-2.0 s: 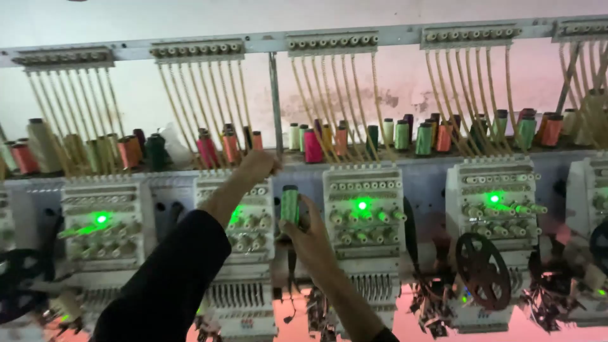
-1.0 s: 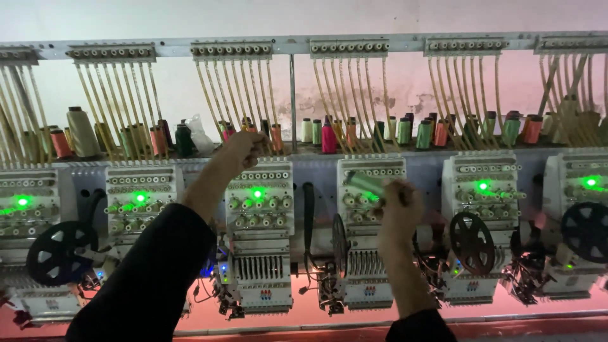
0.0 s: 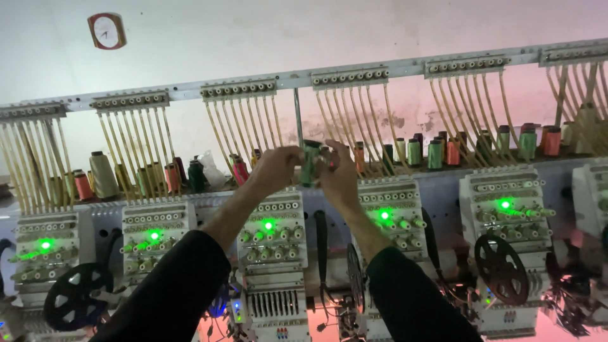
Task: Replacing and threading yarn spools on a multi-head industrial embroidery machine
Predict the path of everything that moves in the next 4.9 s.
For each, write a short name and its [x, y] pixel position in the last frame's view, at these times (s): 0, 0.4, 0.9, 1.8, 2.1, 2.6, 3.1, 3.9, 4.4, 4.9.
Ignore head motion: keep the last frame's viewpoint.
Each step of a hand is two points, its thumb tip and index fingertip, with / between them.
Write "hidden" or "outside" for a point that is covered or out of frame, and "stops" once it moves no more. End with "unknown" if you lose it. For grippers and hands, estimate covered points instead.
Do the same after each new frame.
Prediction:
green thread spool: [310, 163] outside hidden hidden outside outside outside outside outside [347, 338]
left hand: [299, 159]/[307, 158] [304, 156]/[311, 164] [290, 158]/[295, 163] [273, 187]/[277, 195] [279, 207]/[283, 212] [315, 328]/[305, 316] outside [289, 331]/outside [332, 341]/outside outside
right hand: [317, 162]/[324, 141] [331, 206]/[333, 208] [324, 209]/[316, 209] [330, 257]/[324, 258] [331, 315]/[326, 309] outside outside [365, 341]/[364, 335] outside [363, 335]/[366, 327]

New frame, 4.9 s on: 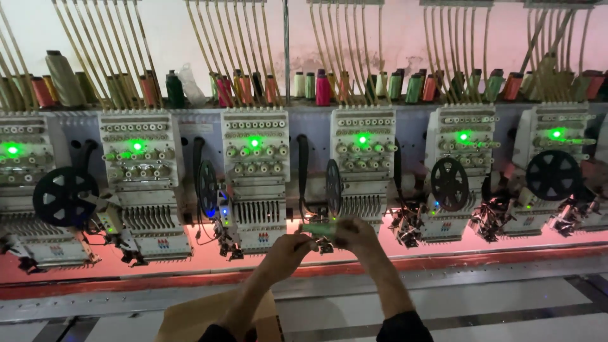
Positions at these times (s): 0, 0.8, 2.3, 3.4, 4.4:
green thread spool: [321, 230] [330, 241] [318, 218] [339, 195] [329, 208]
left hand: [314, 242]/[316, 253] [310, 228]/[312, 230] [327, 245]/[324, 212] [308, 221]/[312, 221] [305, 219]/[307, 222]
right hand: [334, 228]/[336, 224] [332, 233]/[330, 228] [331, 217]/[334, 213] [350, 197]/[352, 199] [336, 215]/[343, 208]

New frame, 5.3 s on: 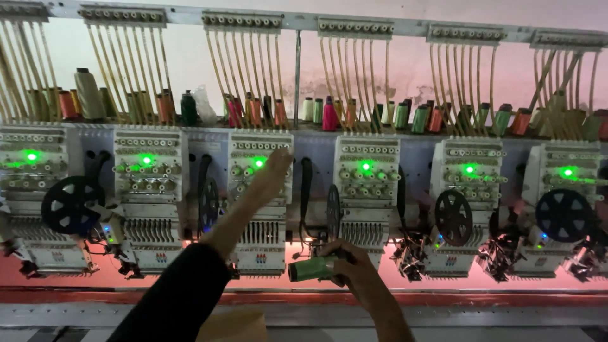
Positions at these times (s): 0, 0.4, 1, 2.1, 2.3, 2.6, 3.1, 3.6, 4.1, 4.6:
green thread spool: [311, 270] [310, 276] [375, 164] [307, 90] [314, 100] [354, 141] [375, 191] [407, 192] [382, 241] [316, 279]
left hand: [289, 151]/[286, 146] [296, 146]/[328, 182] [282, 91]/[290, 99] [317, 95]/[322, 96] [315, 82]/[320, 88] [299, 95]/[302, 100] [283, 108]/[287, 112] [256, 97]/[261, 93] [254, 120]/[263, 124] [276, 163]/[284, 171]
right hand: [328, 263]/[323, 257] [326, 268]/[318, 263] [387, 163]/[391, 171] [319, 76]/[331, 83] [312, 110]/[315, 81] [373, 125]/[373, 135] [354, 182]/[354, 160] [385, 174]/[384, 170] [365, 200]/[359, 210] [302, 232]/[302, 246]

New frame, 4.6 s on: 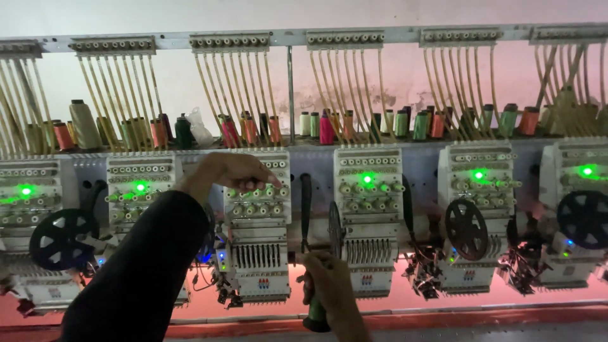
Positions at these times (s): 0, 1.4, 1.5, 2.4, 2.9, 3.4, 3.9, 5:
green thread spool: [318, 309] [309, 283] [312, 282] [299, 250] [322, 301] [338, 321] outside outside
left hand: [270, 181]/[280, 188] [306, 121]/[308, 137] [300, 144]/[317, 164] [289, 213]/[298, 227] [288, 222]/[304, 238] [306, 297]/[312, 309] outside outside
right hand: [300, 256]/[302, 272] [285, 275]/[305, 287] [296, 269]/[296, 284] [294, 250]/[287, 259] [302, 267]/[305, 256] [325, 299]/[326, 294] outside outside

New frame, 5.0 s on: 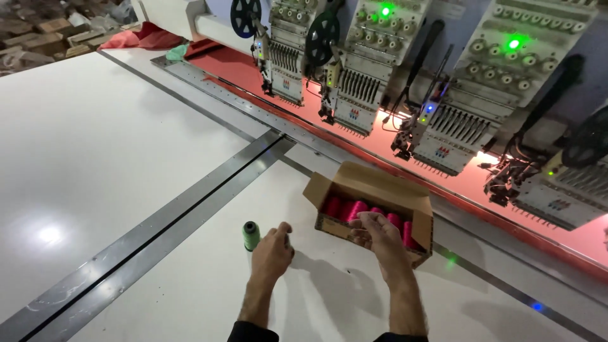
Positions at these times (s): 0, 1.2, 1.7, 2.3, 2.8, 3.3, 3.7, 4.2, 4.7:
green thread spool: [289, 253] [277, 248] [277, 248] [277, 248] [277, 248] [277, 248] [277, 248] [277, 248] hidden
left hand: [286, 246]/[289, 232] [287, 211]/[286, 203] [290, 250]/[289, 235] [252, 261]/[249, 244] [234, 241]/[233, 224] [188, 231]/[183, 216] [168, 201]/[163, 183] [198, 186]/[191, 176] [211, 147]/[203, 137]
right hand: [362, 215]/[355, 220] [349, 204]/[340, 207] [347, 243]/[339, 239] [321, 248]/[314, 236] [315, 239]/[319, 218] [294, 216]/[303, 196] [293, 196]/[289, 179] [324, 185]/[324, 169] [311, 127]/[314, 110]

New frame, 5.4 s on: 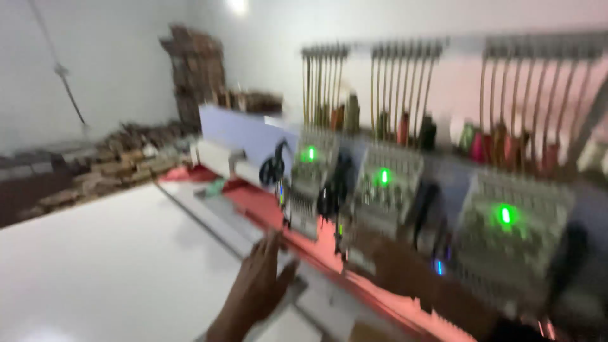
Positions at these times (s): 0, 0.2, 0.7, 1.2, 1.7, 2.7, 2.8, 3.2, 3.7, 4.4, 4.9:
left hand: [296, 263]/[286, 245] [307, 242]/[299, 235] [305, 248]/[292, 216] [286, 264]/[283, 240] [313, 261]/[309, 238] [311, 227]/[317, 206] [302, 233]/[312, 212] [272, 270]/[287, 247] [256, 322]/[277, 297] outside outside
right hand: [345, 267]/[340, 252] [354, 240]/[348, 223] [355, 231]/[347, 215] [358, 245]/[348, 223] [397, 276]/[390, 253] [327, 230]/[332, 219] [323, 241]/[325, 227] [304, 278]/[307, 260] [277, 327]/[291, 329] outside outside

